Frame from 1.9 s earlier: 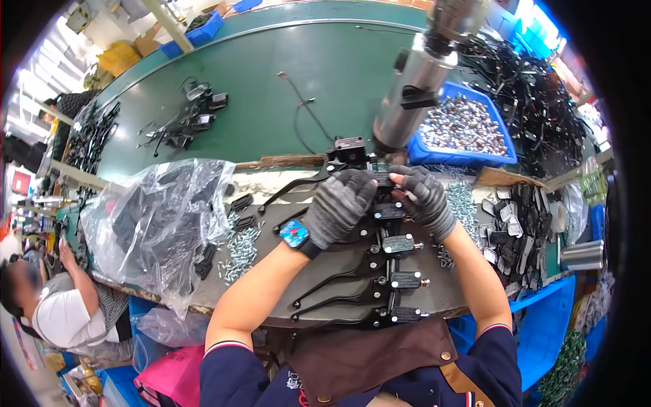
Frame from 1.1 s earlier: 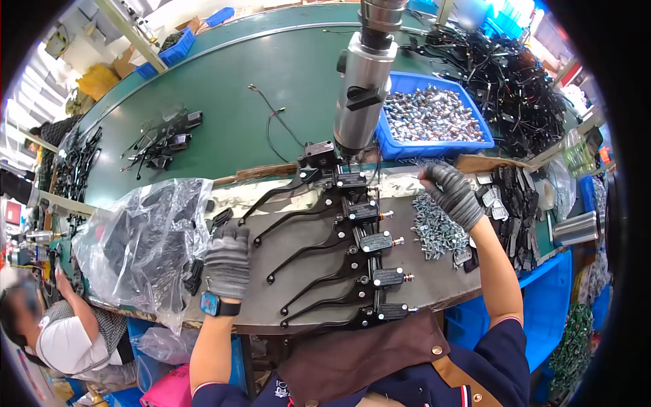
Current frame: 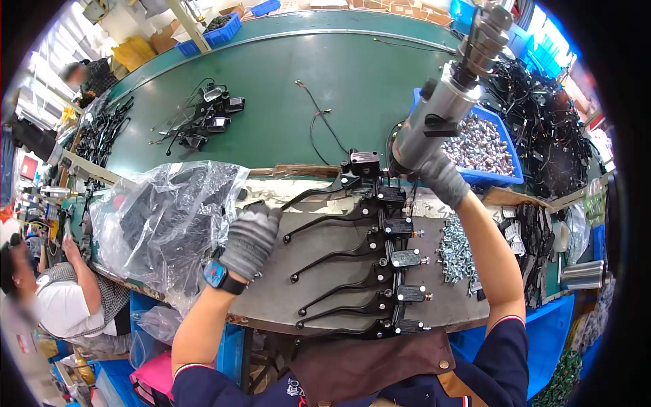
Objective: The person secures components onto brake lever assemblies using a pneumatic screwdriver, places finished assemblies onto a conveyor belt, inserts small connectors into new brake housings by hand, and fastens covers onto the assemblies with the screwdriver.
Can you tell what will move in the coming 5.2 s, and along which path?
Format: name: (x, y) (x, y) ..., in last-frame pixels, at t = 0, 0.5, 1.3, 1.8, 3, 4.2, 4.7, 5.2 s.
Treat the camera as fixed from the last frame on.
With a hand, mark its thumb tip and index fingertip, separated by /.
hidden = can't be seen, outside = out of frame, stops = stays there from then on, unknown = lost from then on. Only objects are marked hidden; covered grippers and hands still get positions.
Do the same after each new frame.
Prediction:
silver pneumatic screwdriver: (435, 117) (435, 117) (435, 117) (429, 93) (398, 88) (433, 138) (443, 154) (427, 174)
left hand: (274, 224)/(275, 217) (356, 157)/(355, 150) (356, 167)/(356, 156) (355, 166)/(355, 156) (360, 172)/(356, 160) (380, 203)/(380, 188) (389, 230)/(391, 211) (387, 236)/(387, 219)
right hand: (399, 159)/(400, 155) (368, 144)/(375, 145) (386, 160)/(384, 148) (405, 87)/(407, 69) (367, 84)/(372, 89) (402, 132)/(404, 130) (405, 161)/(409, 157) (393, 184)/(396, 169)

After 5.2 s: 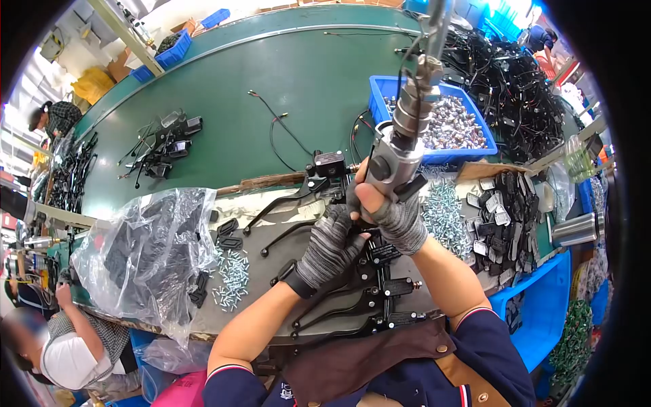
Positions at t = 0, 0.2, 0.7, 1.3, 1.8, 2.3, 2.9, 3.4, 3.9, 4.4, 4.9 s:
silver pneumatic screwdriver: (393, 165) (413, 167) (441, 206) (463, 252) (466, 268) (473, 300) (478, 289) (468, 284) (390, 85) stops
bunch of black brake levers with covers: (368, 259) (368, 259) (368, 259) (368, 259) (368, 259) (368, 259) (368, 259) (368, 259) (368, 259) (361, 248) (371, 215)
left hand: (363, 234)/(359, 218) (365, 238)/(362, 220) (378, 267)/(374, 249) (386, 300)/(390, 280) (388, 308)/(392, 292) (389, 327)/(392, 319) (389, 327)/(390, 319) (391, 331)/(397, 314) (283, 209)/(268, 192) (312, 208)/(300, 206) (323, 207)/(324, 197)
right hand: (354, 188)/(357, 168) (372, 199)/(372, 176) (403, 233)/(398, 204) (413, 278)/(419, 244) (406, 316)/(402, 271) (422, 348)/(419, 297) (423, 347)/(421, 299) (413, 352)/(406, 299) (389, 345)/(366, 338) (349, 262)/(330, 260) (331, 227)/(335, 217)

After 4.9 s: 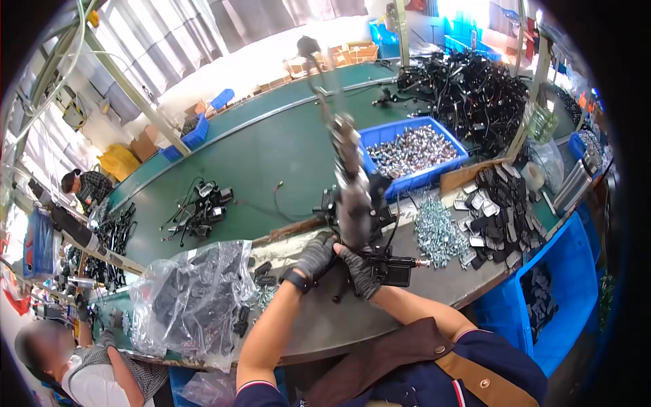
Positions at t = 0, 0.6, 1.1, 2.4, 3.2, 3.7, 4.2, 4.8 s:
bunch of black brake levers with covers: (368, 234) (425, 187) (461, 61) hidden hidden hidden hidden hidden
bunch of black brake levers with open reservoirs: (201, 209) (201, 209) (201, 209) (201, 209) (201, 205) (269, 183) (336, 196) (381, 191)
left hand: (335, 241)/(335, 234) (376, 235)/(377, 223) (375, 243)/(373, 233) (333, 232)/(336, 222) (186, 219)/(187, 198) (253, 202)/(252, 193) (312, 230)/(305, 212) (351, 280)/(369, 258)
right hand: (338, 246)/(341, 241) (412, 222)/(399, 205) (455, 59)/(451, 61) (338, 136)/(335, 132) (337, 199)/(331, 191) (375, 203)/(370, 198) (431, 191)/(431, 189) (435, 155)/(434, 152)

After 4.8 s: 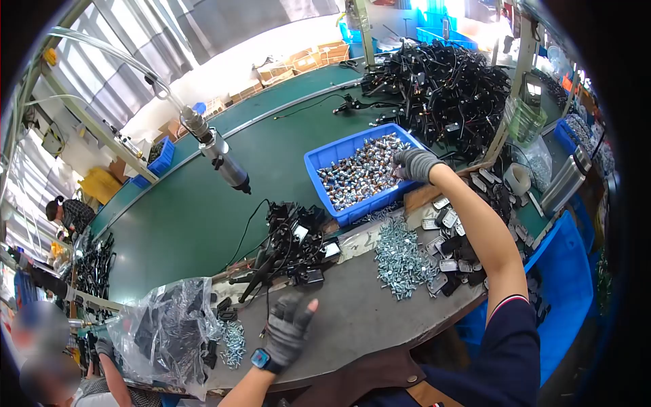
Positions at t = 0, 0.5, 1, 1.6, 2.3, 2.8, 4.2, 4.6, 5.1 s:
black brake lever assembly with wire: hidden (315, 270) (346, 312) (343, 311) (346, 318) (346, 318) (363, 343) stops
black brake lever assembly with wire: hidden hidden hidden hidden hidden hidden hidden (300, 223) (203, 209)
small silver connector bolt: hidden hidden (371, 303) (369, 312) (369, 318) (371, 319) (383, 334) stops
left hand: (304, 319)/(317, 300) (297, 278)/(309, 253) (338, 322)/(340, 298) (343, 324)/(341, 301) (343, 328)/(344, 306) (347, 331)/(345, 307) (313, 251)/(319, 232) (315, 232)/(306, 212) (206, 223)/(192, 204)
right hand: (398, 171)/(397, 166) (393, 161)/(393, 150) (375, 305)/(374, 296) (373, 315)/(374, 304) (374, 316)/(375, 312) (374, 321)/(379, 317) (418, 146)/(419, 143) (412, 149)/(410, 145) (382, 163)/(380, 158)

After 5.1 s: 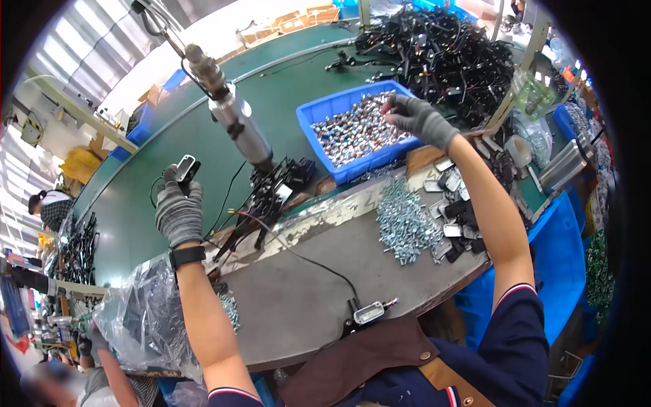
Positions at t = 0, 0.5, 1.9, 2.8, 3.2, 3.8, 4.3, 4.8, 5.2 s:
black brake lever assembly with wire: (368, 313) (368, 313) (368, 313) (374, 317) (356, 322) (373, 317) stops
black brake lever assembly with wire: (185, 171) (298, 278) (329, 286) (357, 288) (342, 290) (357, 289) stops
black brake lever assembly with wire: hidden hidden hidden hidden hidden hidden (235, 167) (248, 181) (318, 244)
small silver connector bolt: (387, 114) (342, 264) (357, 280) (377, 276) stops
left hand: (188, 186)/(172, 166) (302, 291)/(292, 266) (331, 297)/(325, 276) (343, 300)/(346, 277) (345, 226)/(345, 212) (276, 212)/(270, 187) (254, 180)/(245, 163) (244, 192)/(242, 171) (320, 261)/(310, 231)
right hand: (386, 118)/(383, 112) (348, 270)/(343, 258) (360, 281)/(366, 272) (378, 331)/(373, 309) (352, 321)/(344, 294) (384, 152)/(384, 140) (411, 118)/(405, 115) (406, 110)/(401, 106) (356, 229)/(350, 220)

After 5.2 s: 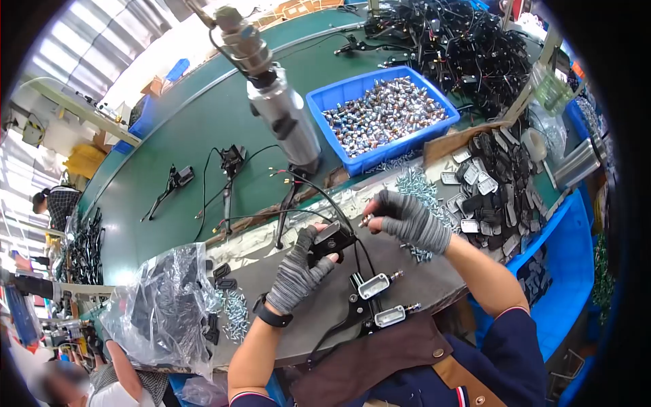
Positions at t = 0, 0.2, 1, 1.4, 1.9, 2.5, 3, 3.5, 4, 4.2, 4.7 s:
black brake lever assembly with wire: (332, 240) (331, 243) (333, 255) (355, 261) stops
black brake lever assembly with wire: (298, 175) (298, 175) (298, 175) (298, 175) (302, 151) (202, 90) (300, 258) (309, 252) (308, 249) (299, 247) (328, 238)
small silver connector bolt: (366, 220) (362, 233) (363, 249) (378, 250) (379, 249) (379, 249) (379, 249) hidden hidden hidden hidden
small silver connector bolt: hidden hidden hidden hidden hidden hidden (351, 224) (340, 238) (337, 236) (327, 233) hidden
left hand: (335, 259)/(324, 227) (335, 263)/(323, 231) (336, 276)/(327, 245) (324, 267)/(327, 241) (307, 150)/(297, 141) (214, 102)/(201, 87) (308, 272)/(297, 248) (315, 264)/(305, 237) (316, 262)/(306, 234) (306, 259)/(297, 233) (293, 226)/(283, 206)
right hand: (373, 226)/(366, 216) (369, 238)/(366, 227) (379, 269)/(380, 254) (386, 294)/(381, 272) (409, 127)/(410, 124) (397, 105)/(389, 100) (357, 228)/(352, 219) (344, 238)/(343, 228) (344, 237)/(347, 231) (357, 257)/(353, 241) (355, 258)/(346, 234)

